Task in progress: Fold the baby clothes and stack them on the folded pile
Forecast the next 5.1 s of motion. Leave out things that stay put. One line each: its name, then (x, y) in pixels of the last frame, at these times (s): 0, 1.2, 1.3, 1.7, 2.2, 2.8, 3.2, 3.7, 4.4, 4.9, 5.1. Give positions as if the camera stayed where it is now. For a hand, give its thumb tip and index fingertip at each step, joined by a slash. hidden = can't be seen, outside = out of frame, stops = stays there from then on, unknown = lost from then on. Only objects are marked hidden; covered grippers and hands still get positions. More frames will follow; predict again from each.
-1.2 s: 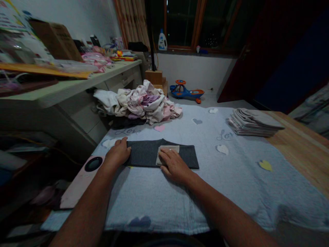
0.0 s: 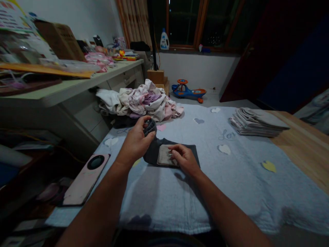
dark gray baby pants: (158, 149) (164, 146) (163, 146) (164, 145) (169, 146) (180, 155) (181, 155) (180, 154) (174, 154) stops
left hand: (155, 132)/(152, 119) (162, 142)/(163, 139) unknown
right hand: (172, 151)/(169, 151) (164, 138)/(162, 125) (162, 137)/(160, 124) (163, 132)/(163, 122) (171, 136)/(171, 125) (191, 149)/(194, 140) (192, 152)/(195, 140) (181, 153)/(180, 142) (186, 154)/(185, 143) (186, 155)/(188, 141) (184, 155)/(180, 145)

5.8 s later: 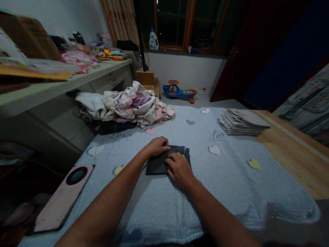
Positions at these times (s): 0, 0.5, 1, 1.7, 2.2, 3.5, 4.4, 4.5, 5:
dark gray baby pants: (164, 161) (165, 160) (165, 161) (171, 158) (168, 155) (168, 159) (245, 116) (248, 115) (258, 108)
left hand: (169, 149)/(167, 148) (174, 149)/(171, 149) (172, 144)/(168, 144) (169, 159)/(168, 148) (173, 170)/(177, 159) (162, 156)/(152, 144) (231, 115)/(222, 103) (233, 114)/(228, 102) (250, 106)/(251, 102)
right hand: (168, 166)/(165, 164) (168, 167)/(164, 164) (168, 167)/(164, 165) (179, 160)/(177, 148) (181, 158)/(178, 150) (179, 159)/(185, 147) (254, 115)/(260, 107) (256, 114)/(262, 106) (262, 108)/(271, 103)

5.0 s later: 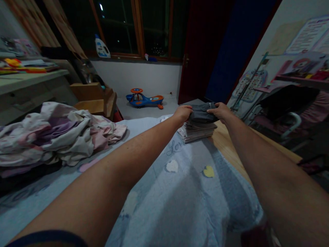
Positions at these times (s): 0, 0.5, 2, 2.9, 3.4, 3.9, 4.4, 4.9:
dark gray baby pants: (200, 113) (201, 119) (196, 123) stops
left hand: (193, 112)/(194, 108) (193, 119)/(195, 118) (196, 123)/(192, 121) (122, 179)/(125, 167) (97, 194)/(101, 180) (97, 195)/(100, 181) (97, 194)/(100, 181) (64, 181)/(63, 169)
right hand: (206, 111)/(213, 106) (205, 117)/(210, 112) (195, 120)/(196, 116) unknown

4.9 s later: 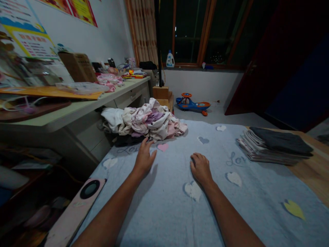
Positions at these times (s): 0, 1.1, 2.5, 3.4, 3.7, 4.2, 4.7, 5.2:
pale pink patterned baby shirt: (141, 117) (144, 118) hidden (167, 140) (168, 143) (173, 149) (197, 162) (188, 164)
purple baby garment: (154, 116) (154, 116) (154, 116) (154, 116) (154, 116) (154, 116) (154, 116) (156, 133)
cream baby garment: (129, 120) (133, 121) hidden (142, 139) (143, 140) (143, 135) (142, 128) (141, 125)
left hand: (155, 151)/(155, 143) (134, 130)/(135, 128) unknown
right hand: (192, 162)/(190, 157) (192, 162)/(190, 157) (192, 162)/(190, 157) (180, 167)/(178, 157) (182, 165)/(181, 162) (200, 157)/(196, 152) (233, 152)/(232, 151) (203, 156)/(207, 150)

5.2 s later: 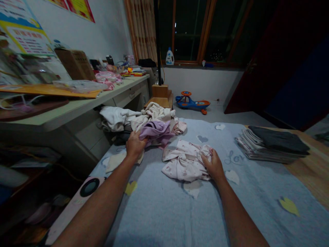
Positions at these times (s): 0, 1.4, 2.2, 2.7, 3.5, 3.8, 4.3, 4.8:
pale pink patterned baby shirt: (187, 162) (186, 162) (188, 167) (179, 174) (173, 172) (171, 174) (177, 174) (171, 172)
purple baby garment: (155, 131) (154, 113) stops
cream baby garment: (140, 123) (146, 130) stops
left hand: (148, 136)/(144, 133) (160, 135)/(163, 125) (181, 173)/(180, 165) (172, 173)/(169, 162) (140, 151)/(141, 150) (134, 158)/(133, 154) (159, 170)/(157, 160) (142, 156)/(149, 153)
right hand: (202, 155)/(206, 148) (206, 159)/(205, 150) (207, 152)/(205, 148) (201, 160)/(196, 150) (194, 165)/(192, 158) (194, 166)/(195, 165) (203, 154)/(202, 152) (188, 171)/(185, 163)

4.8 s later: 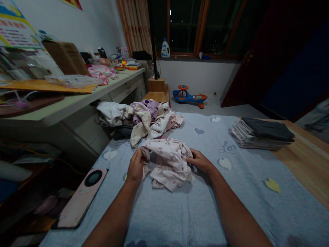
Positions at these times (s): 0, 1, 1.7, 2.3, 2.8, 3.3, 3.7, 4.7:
pale pink patterned baby shirt: (169, 162) (183, 158) (184, 157) (184, 157) (180, 158) (171, 159) (177, 156) (175, 159)
left hand: (141, 148)/(148, 146) (156, 153)/(154, 145) (163, 139)/(160, 133) (166, 157)/(164, 144) (155, 149)/(153, 145) (142, 152)/(139, 143) (165, 179)/(170, 171) (156, 171)/(159, 168)
right hand: (185, 160)/(182, 154) (200, 149)/(199, 141) (201, 149)/(200, 142) (200, 149)/(198, 142) (198, 149)/(196, 142) (192, 153)/(192, 145) (209, 143)/(212, 139) (212, 145)/(215, 139)

